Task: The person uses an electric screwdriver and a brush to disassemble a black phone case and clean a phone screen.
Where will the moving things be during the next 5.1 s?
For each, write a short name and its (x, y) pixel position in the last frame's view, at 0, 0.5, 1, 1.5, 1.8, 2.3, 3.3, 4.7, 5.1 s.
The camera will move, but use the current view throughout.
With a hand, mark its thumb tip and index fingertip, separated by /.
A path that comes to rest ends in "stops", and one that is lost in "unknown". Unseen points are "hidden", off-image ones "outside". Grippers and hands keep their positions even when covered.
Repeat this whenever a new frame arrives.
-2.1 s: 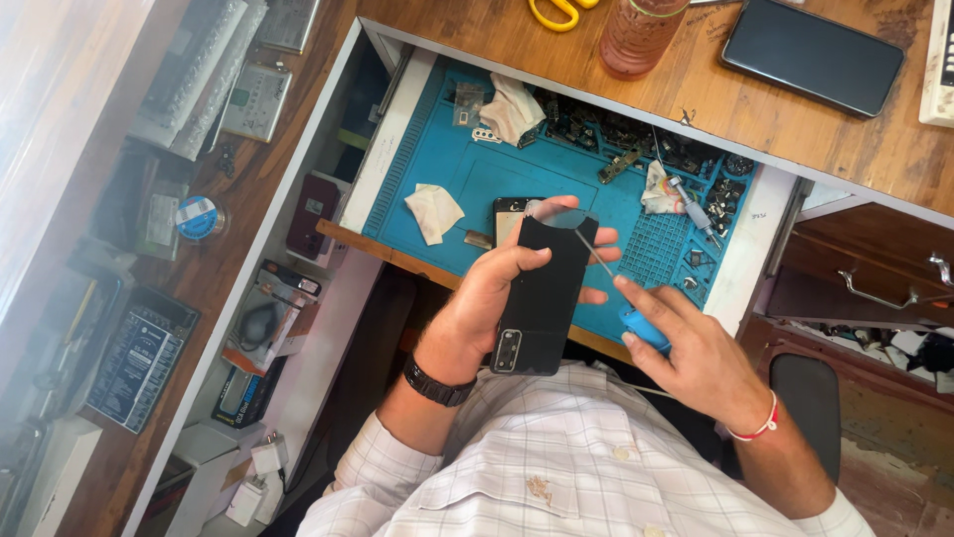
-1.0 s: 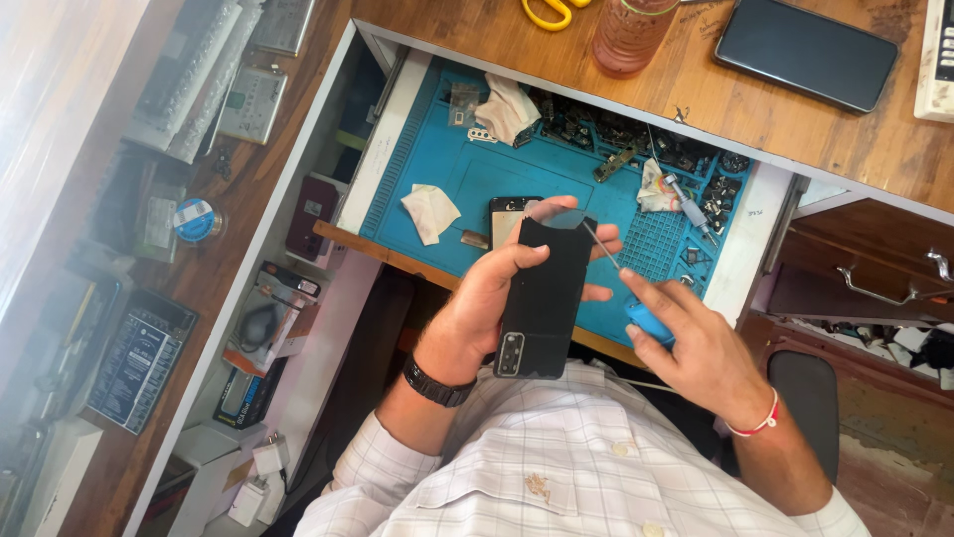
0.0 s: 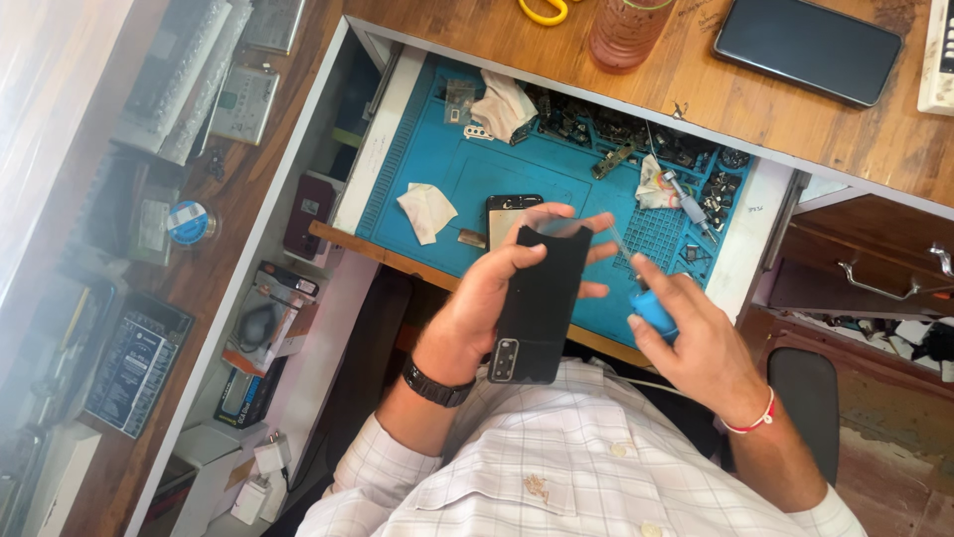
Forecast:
black phone back cover: (540, 301) (482, 282) (447, 266) (536, 230) (601, 239) (577, 328) (573, 283) (580, 256) (528, 240)
blue electric screwdriver: (654, 315) (741, 322) (754, 265) (748, 271) (775, 247) stops
red-handled brush: hidden hidden hidden hidden hidden outside hidden (674, 307) (739, 242)
small camera lens cover: (504, 358) (461, 344) (460, 322) (584, 255) (660, 242) (606, 286) (608, 240) hidden (602, 265)
left hand: (539, 249)/(570, 210) (444, 206)/(476, 209) (385, 216)/(412, 207) (463, 240)/(473, 238) (539, 283)/(545, 267) (577, 278)/(618, 286) (552, 221)/(599, 194) (555, 190)/(596, 164) (494, 182)/(537, 156)
right hand: (632, 328)/(632, 262) (714, 318)/(749, 260) (732, 262)/(776, 222) (761, 260)/(804, 222) (709, 279)/(735, 228) (609, 307)/(621, 266) unknown

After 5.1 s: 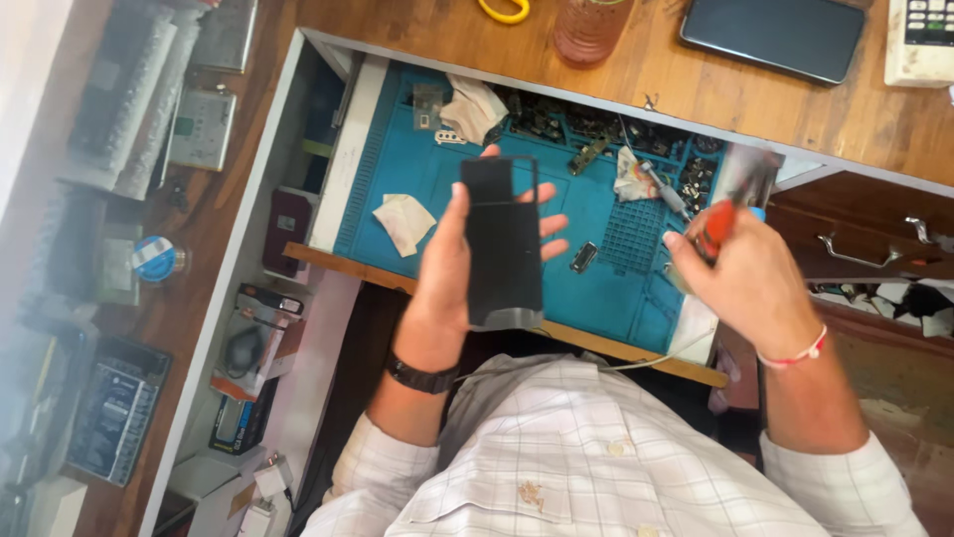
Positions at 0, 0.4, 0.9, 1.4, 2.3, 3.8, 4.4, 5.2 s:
black phone back cover: (502, 242) (510, 246) (576, 193) (543, 186) stops
blue electric screwdriver: (753, 218) (753, 218) (753, 218) (753, 218) (753, 218) (753, 218) (753, 218) (745, 293)
red-handled brush: (718, 227) (670, 196) (670, 197) (663, 195) (761, 275) (635, 222) stops
black phone frame with silver panel: (496, 241) (496, 241) (496, 241) (496, 241) (496, 241) (496, 241) (477, 253) (549, 268)
small camera lens cover: (583, 257) (583, 257) (603, 259) (577, 245) (585, 251) (605, 278) (594, 243) (594, 243)
left hand: (458, 187)/(502, 153) (509, 209)/(495, 180) (572, 216)/(561, 168) (586, 259)/(583, 225) (579, 251)/(596, 226) (511, 248)/(494, 213) (458, 240)/(445, 234) (497, 214)/(597, 219)
right hand: (662, 253)/(685, 246) (641, 234)/(674, 199) (592, 263)/(602, 251) (641, 242)/(644, 223) (661, 263)/(656, 262) (613, 309)/(617, 266) (623, 273)/(640, 238) (758, 274)/(754, 236)

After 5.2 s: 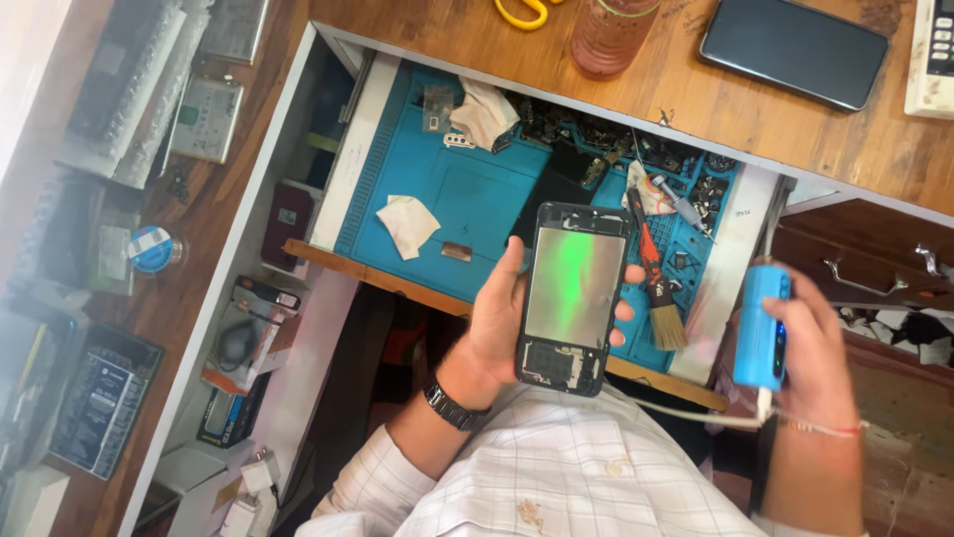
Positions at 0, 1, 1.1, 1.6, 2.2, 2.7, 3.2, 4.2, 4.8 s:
blue electric screwdriver: (762, 327) (657, 342) (657, 341) (647, 344) (642, 344) (642, 344) (641, 344) (637, 349) (631, 349)
black phone frame with silver panel: (572, 298) (539, 338) stops
left hand: (512, 229)/(615, 241) (543, 256)/(595, 256) (541, 256)/(592, 257) (541, 260)/(587, 262) (544, 261)/(591, 265) (546, 260)/(593, 267) (545, 259)/(593, 270) (538, 234)/(598, 270) (519, 228)/(597, 266)
right hand: (770, 303)/(768, 263) (653, 362)/(626, 288) (655, 360)/(627, 288) (648, 360)/(622, 289) (642, 356)/(618, 289) (642, 356)/(618, 289) (641, 356)/(618, 290) (640, 356)/(617, 295) (635, 359)/(613, 299)

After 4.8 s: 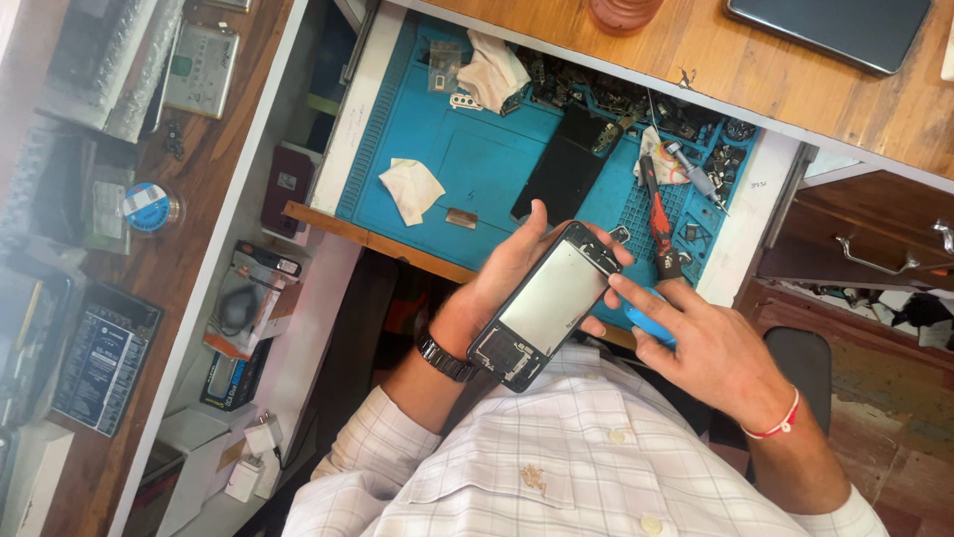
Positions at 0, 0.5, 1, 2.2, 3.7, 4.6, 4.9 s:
blue electric screwdriver: (650, 321) (656, 318) (654, 318) (627, 315) (611, 313) stops
black phone frame with silver panel: (546, 306) (546, 307) (548, 308) (579, 275) (591, 256) stops
left hand: (531, 198)/(610, 241) (534, 198)/(612, 240) (532, 198)/(613, 242) (561, 195)/(602, 197) (536, 181)/(579, 193) stops
right hand: (642, 338)/(622, 275) (644, 335)/(625, 268) (642, 335)/(625, 268) (613, 333)/(602, 262) (596, 322)/(587, 259) (598, 327)/(581, 264) (592, 322)/(578, 258)

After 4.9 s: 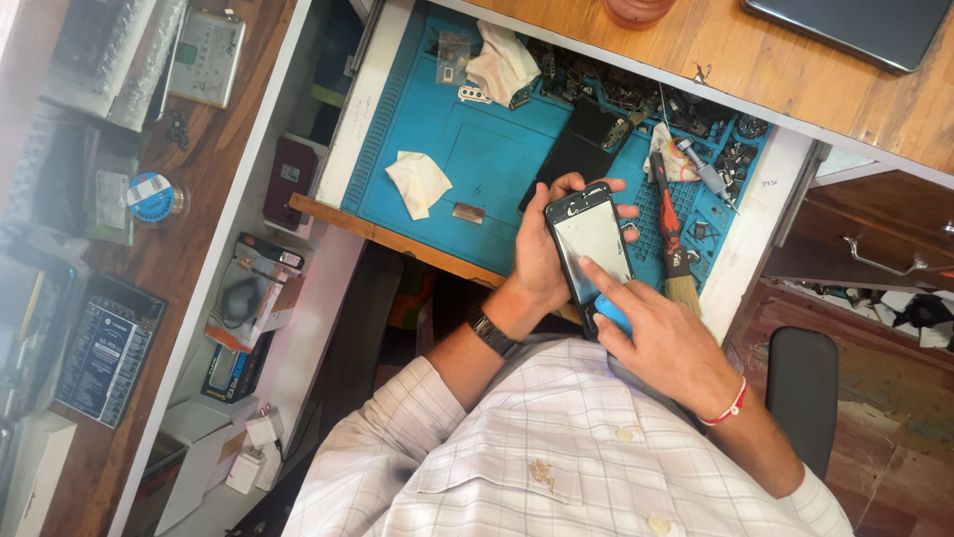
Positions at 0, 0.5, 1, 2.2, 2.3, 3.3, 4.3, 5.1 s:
blue electric screwdriver: (613, 312) (608, 307) (606, 312) (603, 313) (602, 314) (616, 305) (642, 355) (691, 356)
black phone frame with silver panel: (593, 257) (592, 256) (593, 255) (594, 254) (594, 254) (594, 261) (576, 307) (512, 343)
left hand: (540, 178)/(581, 192) (539, 179)/(581, 191) (539, 179)/(580, 190) (537, 179)/(581, 188) (536, 179)/(580, 188) (539, 185)/(589, 192) (587, 240)/(596, 250) (531, 286)/(549, 292)
right hand: (598, 323)/(584, 258) (594, 317)/(581, 250) (592, 321)/(580, 252) (588, 323)/(579, 253) (588, 324)/(579, 253) (599, 314)/(598, 243) (622, 363)/(625, 290) (666, 347)/(688, 281)

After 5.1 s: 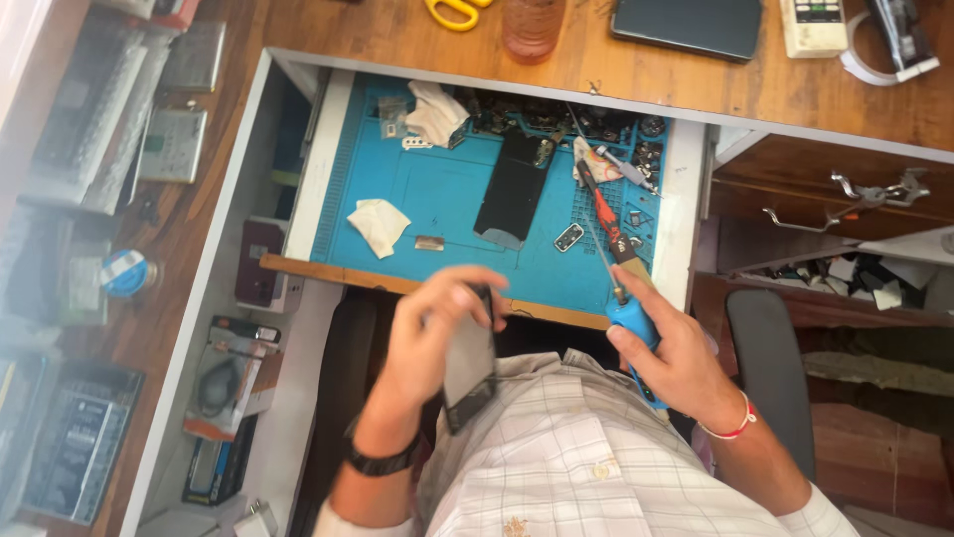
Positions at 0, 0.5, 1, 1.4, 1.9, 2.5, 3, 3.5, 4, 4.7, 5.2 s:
blue electric screwdriver: (638, 337) (616, 370) (547, 352) (558, 397) (575, 422) (585, 426) (585, 429) (584, 431) (589, 410) (578, 402) (613, 388)
black phone frame with silver panel: (470, 358) (506, 314) (515, 305) (512, 301) (505, 287) (506, 286) (507, 287) (509, 290) (515, 293) stops
left hand: (474, 301)/(493, 305) (462, 259)/(501, 234) (466, 245)/(512, 228) (460, 242)/(505, 221) (434, 234)/(483, 208) (434, 233)/(485, 206) (438, 231)/(490, 209) (443, 227)/(498, 207) (466, 221)/(522, 211) (496, 226)/(553, 231) (490, 225)/(545, 227)
right hand: (615, 334)/(617, 272) (593, 347)/(585, 283) (530, 355)/(508, 291) (536, 400)/(512, 329) (555, 430)/(523, 359) (567, 439)/(534, 370) (566, 439)/(528, 370) (567, 440)/(528, 373) (591, 437)/(533, 383) (583, 425)/(517, 384) (621, 423)/(560, 385)

